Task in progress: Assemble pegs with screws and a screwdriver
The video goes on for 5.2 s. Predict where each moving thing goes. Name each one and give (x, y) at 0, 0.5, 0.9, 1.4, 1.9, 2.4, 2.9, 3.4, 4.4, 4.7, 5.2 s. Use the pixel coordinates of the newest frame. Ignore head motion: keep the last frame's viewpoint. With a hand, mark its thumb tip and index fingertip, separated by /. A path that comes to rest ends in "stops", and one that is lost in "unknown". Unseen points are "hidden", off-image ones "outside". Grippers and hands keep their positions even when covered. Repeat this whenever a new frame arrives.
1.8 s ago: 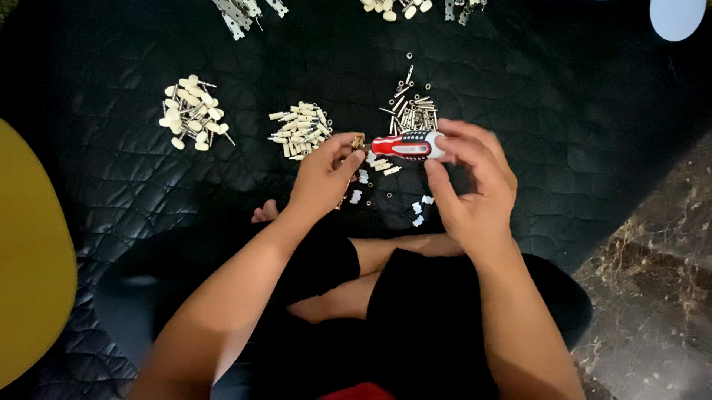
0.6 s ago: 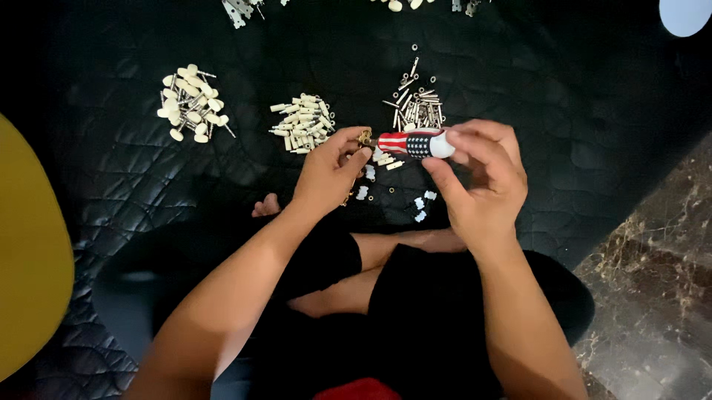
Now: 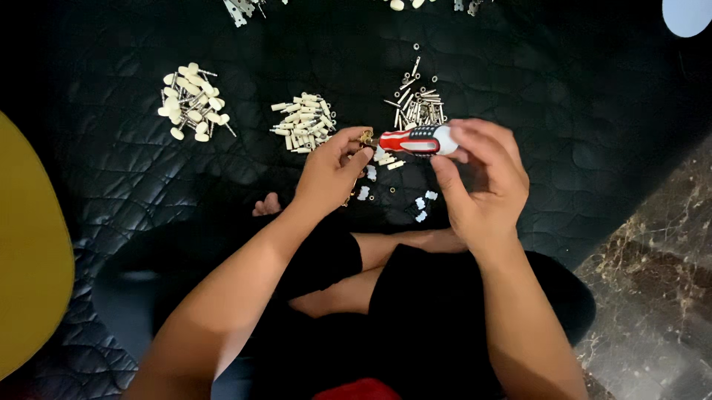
stars-and-stripes screwdriver: (414, 141) (412, 142) (412, 143) (417, 143) (424, 140) (473, 137) (464, 182) (467, 200) (452, 186) (448, 183) (418, 184)
gold tuning peg plate assembly: (360, 158) (361, 158) (362, 158) (363, 158) (363, 158) (361, 156) (365, 153) (373, 160) (374, 159) (373, 154) (369, 145)
left hand: (366, 150)/(368, 130) (365, 150)/(368, 132) (366, 150)/(368, 131) (365, 148)/(367, 128) (366, 148)/(368, 127) (366, 149)/(367, 130) (366, 149)/(369, 128) (374, 166)/(381, 140) (374, 161)/(376, 134) (375, 155)/(376, 132) (369, 146)/(375, 123)
right hand: (434, 156)/(451, 133) (438, 154)/(446, 134) (436, 155)/(447, 137) (431, 159)/(459, 138) (443, 155)/(472, 136) (495, 138)/(506, 117) (494, 182)/(496, 181) (380, 160)/(382, 153) (442, 168)/(455, 163) (458, 194)/(467, 196) (412, 205)/(425, 186)

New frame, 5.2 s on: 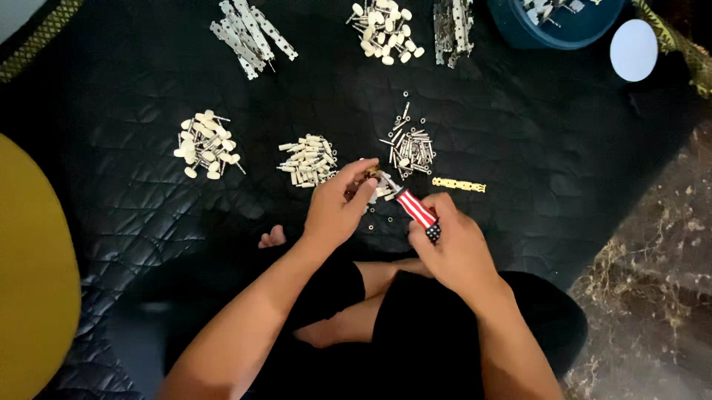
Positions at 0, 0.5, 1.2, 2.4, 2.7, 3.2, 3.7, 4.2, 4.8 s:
stars-and-stripes screwdriver: (416, 210) (413, 211) (416, 206) (424, 190) (428, 192) (429, 192) (431, 189) (436, 186) (438, 186)
gold tuning peg plate assembly: (370, 178) (372, 177) (364, 175) (378, 195) stops
left hand: (371, 178)/(375, 158) (370, 180)/(374, 159) (368, 177)/(367, 156) (379, 194)/(381, 176) stops
right hand: (412, 230)/(422, 212) (411, 229)/(419, 210) (413, 222)/(419, 199) (439, 207)/(453, 189) (439, 207)/(457, 192) (454, 204)/(462, 186) (438, 203)/(460, 187) (457, 198)/(467, 172) (456, 199)/(475, 175)

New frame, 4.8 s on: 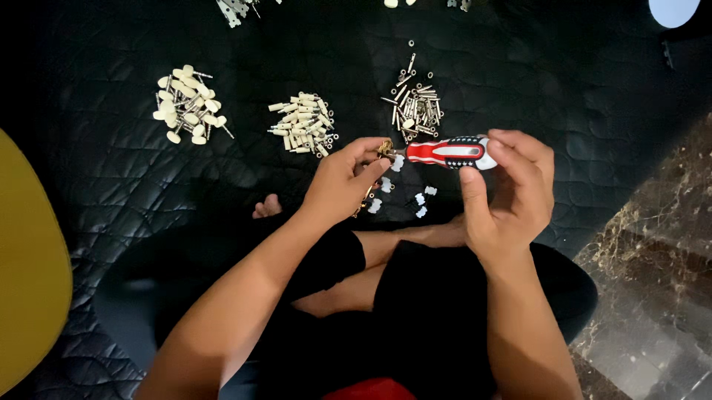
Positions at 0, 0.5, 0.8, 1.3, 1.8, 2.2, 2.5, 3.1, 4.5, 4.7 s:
stars-and-stripes screwdriver: (447, 152) (484, 152) (462, 181) (473, 189) stops
gold tuning peg plate assembly: (378, 167) (377, 164) (379, 162) (383, 159) (386, 163) (385, 157) (382, 155) (387, 183) (376, 168) (377, 167)
cream peg roller: hidden hidden hidden (371, 141) (372, 145) (367, 139) hidden hidden (521, 94) (521, 94)
pearl-white tuning knob with shaft: (397, 163) (396, 162) (395, 162) hidden hidden hidden (398, 160) (397, 192) (389, 177) (390, 175)
left hand: (383, 160)/(385, 143) (381, 162)/(386, 144) (378, 162)/(382, 142) (380, 168)/(386, 144) (379, 169)/(389, 147) (379, 165)/(383, 140) (387, 163)/(387, 137) (387, 172)/(398, 160) (376, 163)/(384, 151) (375, 160)/(384, 148)
right hand: (468, 168)/(491, 140) (506, 154)/(522, 133) (491, 176)/(493, 171) (385, 157)/(393, 155) (386, 161)/(396, 151) (396, 167)/(395, 152) (426, 157)/(426, 149) (397, 158)/(390, 161) (550, 95)/(535, 95) (548, 91)/(534, 93)

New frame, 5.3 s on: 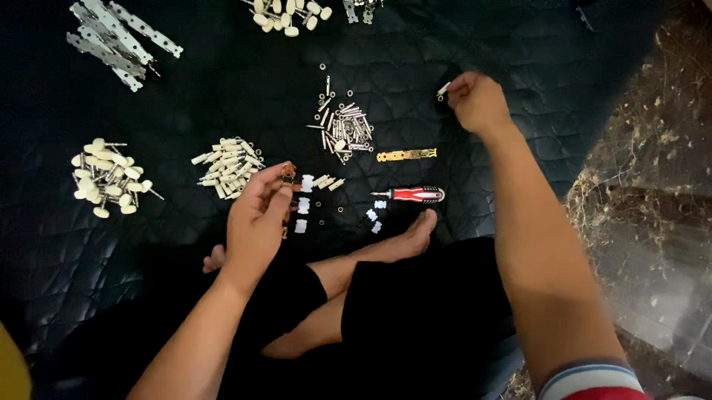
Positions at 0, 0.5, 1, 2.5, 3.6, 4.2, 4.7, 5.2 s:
stars-and-stripes screwdriver: (413, 194) (413, 194) (413, 194) (413, 194) (401, 187) (345, 211) (346, 209) (344, 216)
gold tuning peg plate assembly: (287, 198) (276, 193) (290, 186) (294, 193) (285, 182) (286, 170) (286, 162) (294, 170)
pearl-white tuning knob with shaft: (306, 183) (295, 172) (309, 156) hidden (444, 139) stops
left hand: (287, 189)/(292, 166) (271, 180)/(272, 158) (290, 197)/(279, 159) (297, 205)/(295, 179) (280, 190)/(279, 166) (289, 186)/(283, 161) (286, 188)/(280, 158) (289, 192)/(290, 169)
right hand: (455, 98)/(447, 93) (439, 99)/(439, 95) (397, 171)/(408, 160) (454, 126)/(451, 122) (396, 212)/(411, 196) (336, 229)/(338, 198) (339, 227)/(337, 198) (334, 231)/(331, 204)

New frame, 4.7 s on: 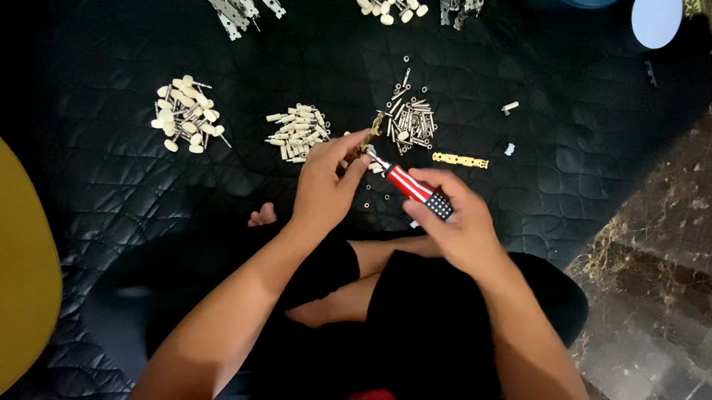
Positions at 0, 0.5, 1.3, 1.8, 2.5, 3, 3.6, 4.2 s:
stars-and-stripes screwdriver: (416, 190) (410, 197) (409, 189) (429, 175) (428, 171) (439, 175) (433, 176) (430, 179)
gold tuning peg plate assembly: (372, 133) (374, 143) (366, 138) (368, 140) (374, 157) (388, 172) (385, 175) (379, 176)
left hand: (366, 157)/(366, 129) (365, 163)/(371, 142) (367, 155)/(364, 133) (366, 159)/(364, 133) (372, 169)/(370, 149) (383, 183)/(388, 167) (381, 188)/(386, 171) (378, 188)/(378, 172)
right hand: (409, 204)/(414, 177) (401, 208)/(401, 182) (399, 205)/(403, 191) (422, 193)/(439, 168) (435, 188)/(464, 155) (450, 191)/(481, 162) (447, 192)/(468, 172) (418, 194)/(451, 182)

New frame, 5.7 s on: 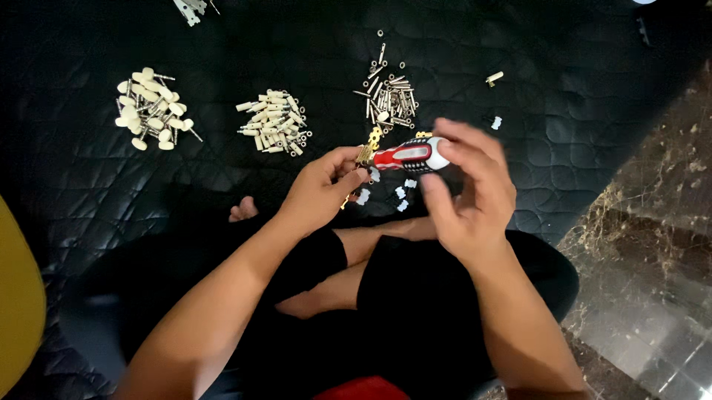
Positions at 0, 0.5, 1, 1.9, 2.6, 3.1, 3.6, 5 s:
stars-and-stripes screwdriver: (408, 156) (410, 154) (413, 156) (413, 156) (408, 160) (415, 154) (424, 153) hidden
left hand: (362, 173)/(367, 155) (360, 169)/(364, 151) (361, 171)/(365, 153) (360, 172)/(365, 155) (360, 170)/(362, 155) (361, 168)/(363, 151) (360, 168)/(363, 151) (361, 165)/(362, 141)
right hand: (432, 170)/(437, 147) (415, 172)/(442, 143) (429, 171)/(450, 138) (431, 170)/(444, 139) (408, 176)/(432, 151) (426, 169)/(454, 141) (436, 169)/(468, 142) (389, 152)/(393, 151)

